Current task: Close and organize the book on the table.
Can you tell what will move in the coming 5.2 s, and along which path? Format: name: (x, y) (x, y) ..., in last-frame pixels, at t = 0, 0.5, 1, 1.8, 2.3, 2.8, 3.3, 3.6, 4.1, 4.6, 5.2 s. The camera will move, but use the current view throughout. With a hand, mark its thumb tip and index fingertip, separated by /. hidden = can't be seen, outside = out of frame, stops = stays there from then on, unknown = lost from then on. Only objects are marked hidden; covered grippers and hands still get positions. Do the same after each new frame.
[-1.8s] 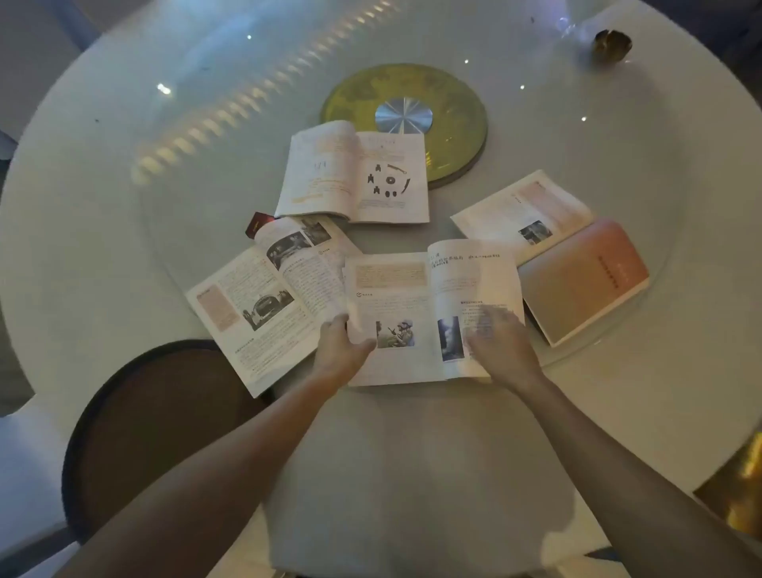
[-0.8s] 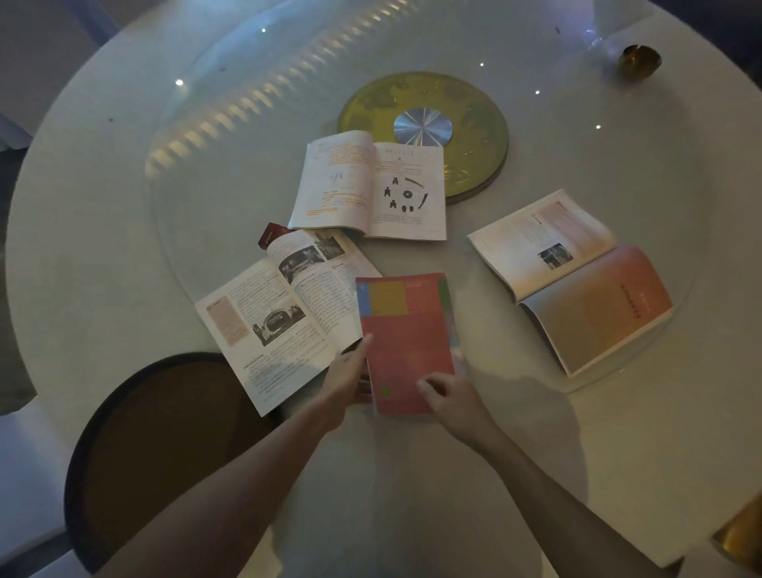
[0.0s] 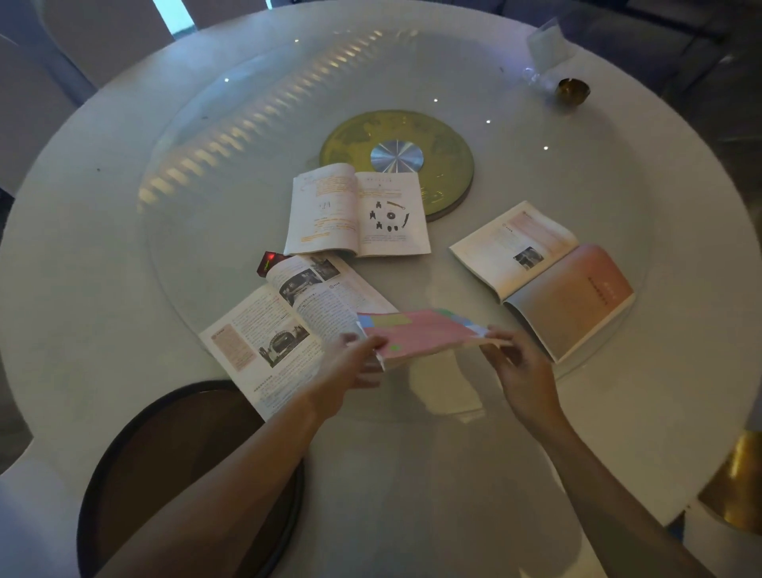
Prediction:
history textbook with battleship cover: (426, 335) (422, 370) (394, 398) (447, 366) (454, 366) stops
history book with tan cover: (543, 277) (543, 277) (543, 277) (543, 277) (543, 277) (546, 276) (553, 282) (529, 266) (513, 273) (525, 255) (525, 277)
left hand: (384, 344)/(367, 339) (379, 346)/(383, 347) (418, 360)/(425, 351) (425, 383)/(407, 367) (508, 320)/(493, 323) (536, 311)/(537, 321) (501, 293)/(505, 301) (494, 298)/(509, 309) (512, 295)/(511, 304) (494, 254)/(494, 251) (469, 282)/(420, 272)
right hand: (481, 349)/(482, 340) (474, 305)/(484, 332) (438, 383)/(426, 369) (481, 394)/(478, 403) (577, 324)/(578, 333) (609, 284)/(613, 280) (623, 271)/(624, 264) (587, 236)/(573, 242) (537, 269)/(529, 249) (597, 254)/(571, 257) (578, 243)/(567, 246)

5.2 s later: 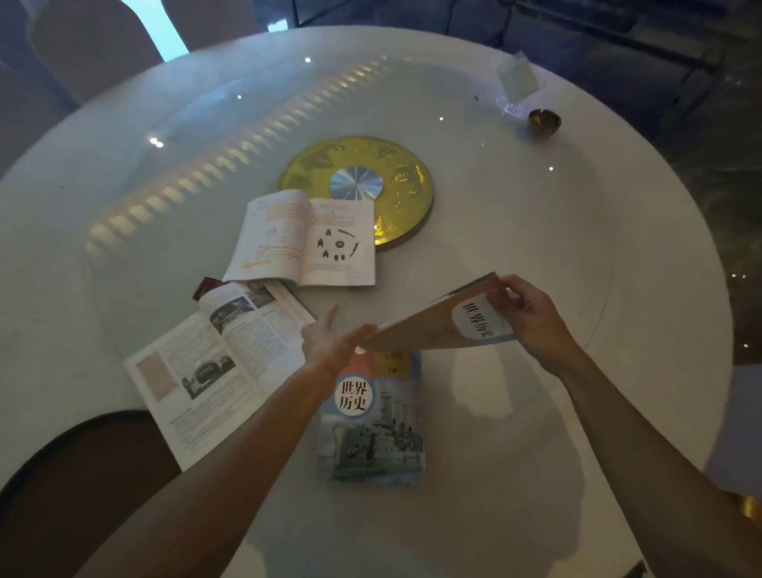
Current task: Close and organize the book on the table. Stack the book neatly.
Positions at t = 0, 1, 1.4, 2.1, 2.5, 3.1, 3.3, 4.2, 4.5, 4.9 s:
history book with tan cover: (443, 322) (407, 384) (380, 407) (371, 409) (360, 411) stops
history textbook with golden relief cover: (229, 361) (229, 361) (229, 361) (229, 361) (229, 361) (231, 366) (229, 365) (190, 402) (207, 400) (233, 411)
left hand: (379, 325)/(343, 309) (374, 374)/(382, 366) (343, 408)/(343, 394) (329, 411)/(335, 417) (234, 390)/(231, 382) (157, 409)/(142, 409) (159, 409)/(142, 416) (109, 414)/(112, 411) (152, 389)/(160, 395) (222, 400)/(239, 405)
right hand: (491, 290)/(480, 294) (442, 390)/(431, 394) (416, 403)/(413, 404) (410, 414)/(423, 400) (322, 356)/(339, 338) (261, 328)/(291, 322) (257, 322)/(290, 316) (248, 363)/(247, 356) (254, 378)/(246, 379) (257, 388)/(247, 405)

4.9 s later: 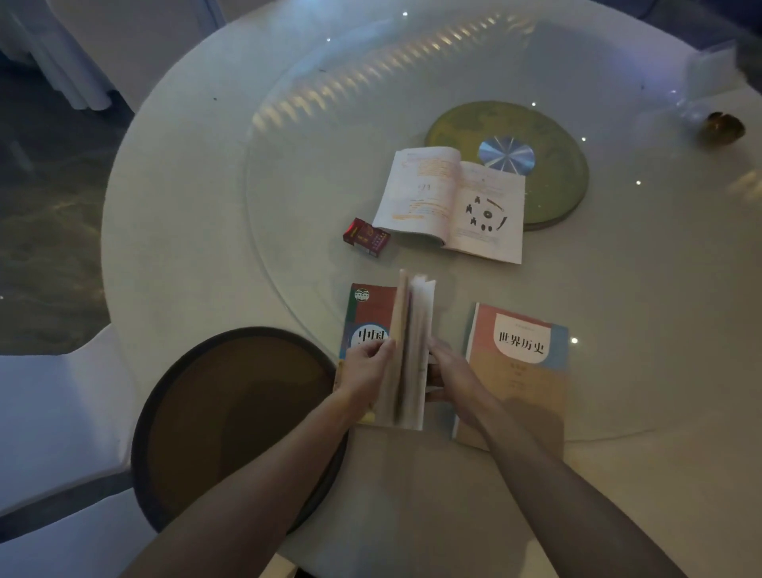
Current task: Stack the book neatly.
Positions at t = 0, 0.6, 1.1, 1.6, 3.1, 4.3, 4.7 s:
history textbook with golden relief cover: (389, 354) (416, 356) (507, 370) (501, 389) (497, 409) stops
history textbook with horses cover: (452, 205) (452, 205) (452, 205) (452, 205) (460, 200) (534, 235) (534, 268)
left hand: (389, 341)/(399, 350) (380, 354)/(370, 364) (474, 356)/(470, 352) (475, 382)/(465, 376) (421, 186)/(403, 210) (539, 256)/(532, 256) (490, 293)/(495, 296)
right hand: (426, 338)/(409, 352) (458, 365)/(453, 335) (569, 397)/(554, 372) (559, 402)/(563, 396) (505, 235)/(504, 233) (568, 260)/(556, 245) (596, 287)/(583, 270)

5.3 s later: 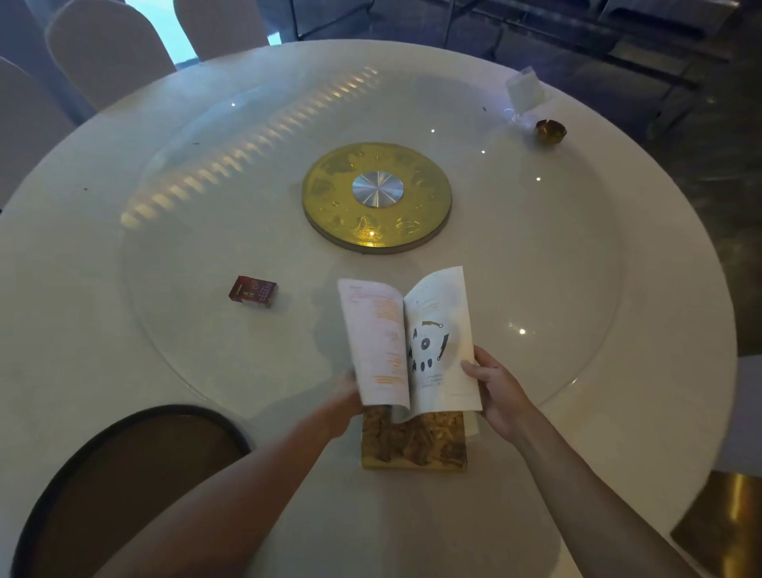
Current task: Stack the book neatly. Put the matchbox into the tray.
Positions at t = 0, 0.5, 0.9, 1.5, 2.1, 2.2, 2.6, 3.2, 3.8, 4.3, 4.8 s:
history textbook with horses cover: (408, 343) (424, 374) (417, 397) (410, 397) (410, 394) (407, 388) (386, 348) stops
small red matchbox: (252, 291) (252, 291) (252, 291) (252, 291) (252, 291) (252, 291) (252, 291) (249, 281) (250, 294) (229, 337) (181, 452)
left hand: (387, 382)/(385, 377) (399, 395)/(387, 390) (373, 417)/(366, 414) (365, 422)/(369, 405) (371, 407)/(373, 401) (371, 398)/(372, 396) (352, 363)/(354, 358) (254, 286)/(243, 279) (244, 304)/(243, 303) (210, 343)/(211, 337) (154, 455)/(158, 443)
right hand: (461, 366)/(452, 345) (460, 391)/(448, 399) (454, 418)/(452, 406) (454, 412)/(455, 423) (450, 401)/(446, 403) (446, 396)/(444, 399) (425, 355)/(422, 360) (341, 290)/(346, 276) (260, 302)/(263, 290) (232, 339)/(240, 329) (188, 448)/(197, 433)

